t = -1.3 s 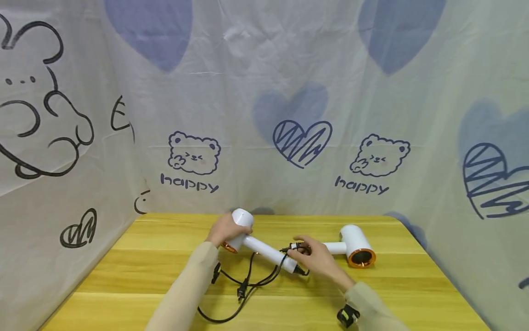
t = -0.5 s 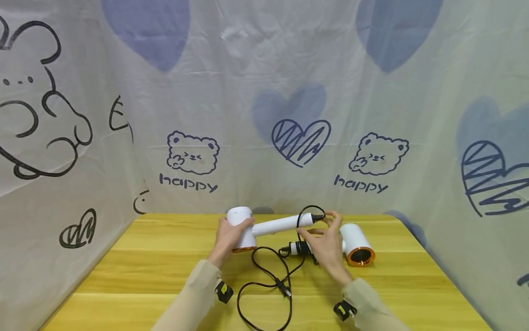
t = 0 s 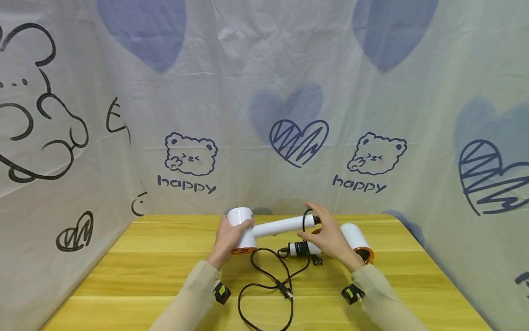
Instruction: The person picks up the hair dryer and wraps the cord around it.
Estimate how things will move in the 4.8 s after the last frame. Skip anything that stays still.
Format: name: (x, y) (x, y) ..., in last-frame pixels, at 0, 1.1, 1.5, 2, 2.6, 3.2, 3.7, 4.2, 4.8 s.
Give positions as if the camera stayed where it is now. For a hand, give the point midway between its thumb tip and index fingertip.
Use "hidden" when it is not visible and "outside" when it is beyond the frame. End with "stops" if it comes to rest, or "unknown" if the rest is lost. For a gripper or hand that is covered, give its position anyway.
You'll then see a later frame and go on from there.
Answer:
white hair dryer with black cord: (260, 230) (261, 239) (257, 237) (256, 235) (255, 228) (256, 219) (258, 219) (257, 219) (256, 229)
left hand: (243, 215) (252, 225) (248, 220) (243, 214) (242, 214) (241, 209) (243, 210) (244, 211) (243, 217)
right hand: (297, 216) (299, 227) (299, 233) (298, 239) (298, 227) (299, 203) (301, 202) (300, 202) (299, 221)

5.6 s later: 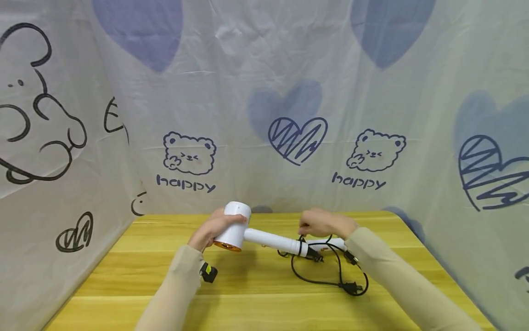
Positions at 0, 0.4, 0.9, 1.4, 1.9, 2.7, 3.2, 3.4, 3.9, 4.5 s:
white hair dryer with black cord: (252, 235) (252, 222) (252, 215) (254, 215) (255, 217) (259, 217) (259, 227) stops
left hand: (243, 215) (239, 205) (238, 202) (236, 205) (238, 208) (242, 209) (245, 216) (245, 215) (246, 211) (244, 209)
right hand: (298, 231) (296, 215) (293, 206) (299, 201) (303, 202) (303, 210) (312, 217) (311, 215) (302, 219) (297, 212)

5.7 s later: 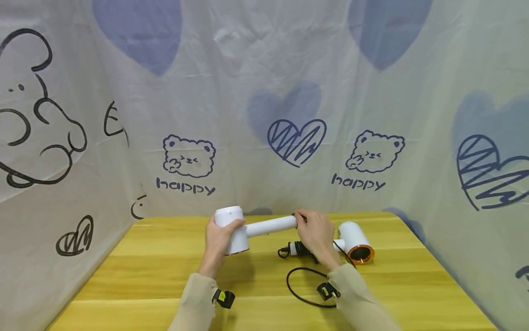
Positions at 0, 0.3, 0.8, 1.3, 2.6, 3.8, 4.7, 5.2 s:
white hair dryer with black cord: (252, 229) (251, 232) (249, 232) (247, 227) (248, 223) (254, 233) (245, 222) (241, 218)
left hand: (235, 214) (234, 217) (231, 217) (230, 215) (232, 214) (240, 218) (228, 212) (225, 213)
right hand: (291, 211) (290, 213) (292, 213) (295, 214) (304, 213) (298, 202) (291, 211) (303, 225)

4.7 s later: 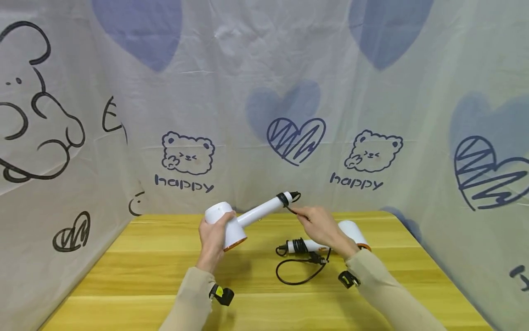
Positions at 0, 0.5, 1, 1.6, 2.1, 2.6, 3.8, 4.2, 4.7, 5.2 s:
white hair dryer with black cord: (244, 220) (240, 216) (243, 217) (255, 225) (256, 236) (254, 239) (255, 227) (253, 222) (248, 216) (246, 214)
left hand: (227, 210) (223, 211) (228, 209) (241, 216) (244, 222) (242, 221) (238, 214) (235, 209) (229, 206) (229, 207)
right hand: (289, 209) (302, 223) (308, 226) (313, 215) (305, 204) (302, 200) (295, 205) (298, 204) (296, 210) (304, 221)

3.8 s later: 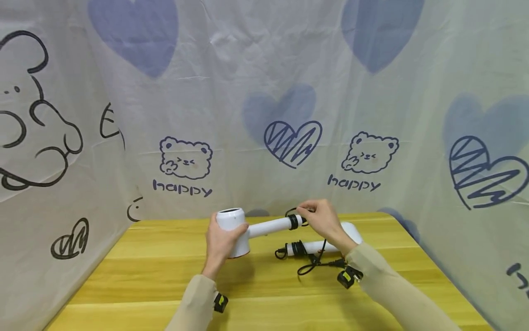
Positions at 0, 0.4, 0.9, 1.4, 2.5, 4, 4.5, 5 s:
white hair dryer with black cord: (254, 230) (251, 224) (247, 219) (244, 217) (260, 236) (244, 214) (238, 214) (242, 213)
left hand: (236, 217) (234, 212) (227, 209) (227, 210) (246, 217) (226, 205) (220, 208) (226, 207)
right hand: (293, 207) (296, 206) (294, 212) (302, 223) (304, 201) (291, 205) (295, 213) (297, 222)

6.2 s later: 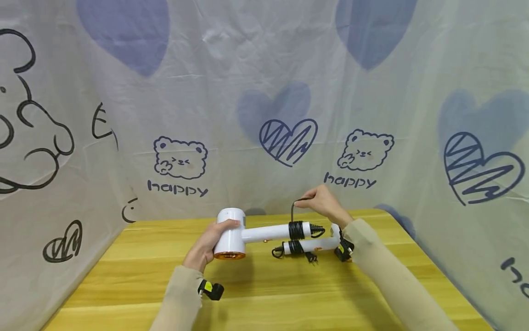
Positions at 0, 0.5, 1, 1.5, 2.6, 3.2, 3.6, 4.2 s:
white hair dryer with black cord: (250, 234) (251, 235) (247, 225) (240, 215) (230, 214) (241, 215) (254, 230) (255, 243)
left hand: (237, 219) (237, 217) (230, 210) (220, 206) (211, 211) (226, 209) (240, 218) (242, 221)
right hand: (293, 203) (287, 202) (282, 201) (279, 202) (291, 223) (306, 223) (307, 210) (297, 197)

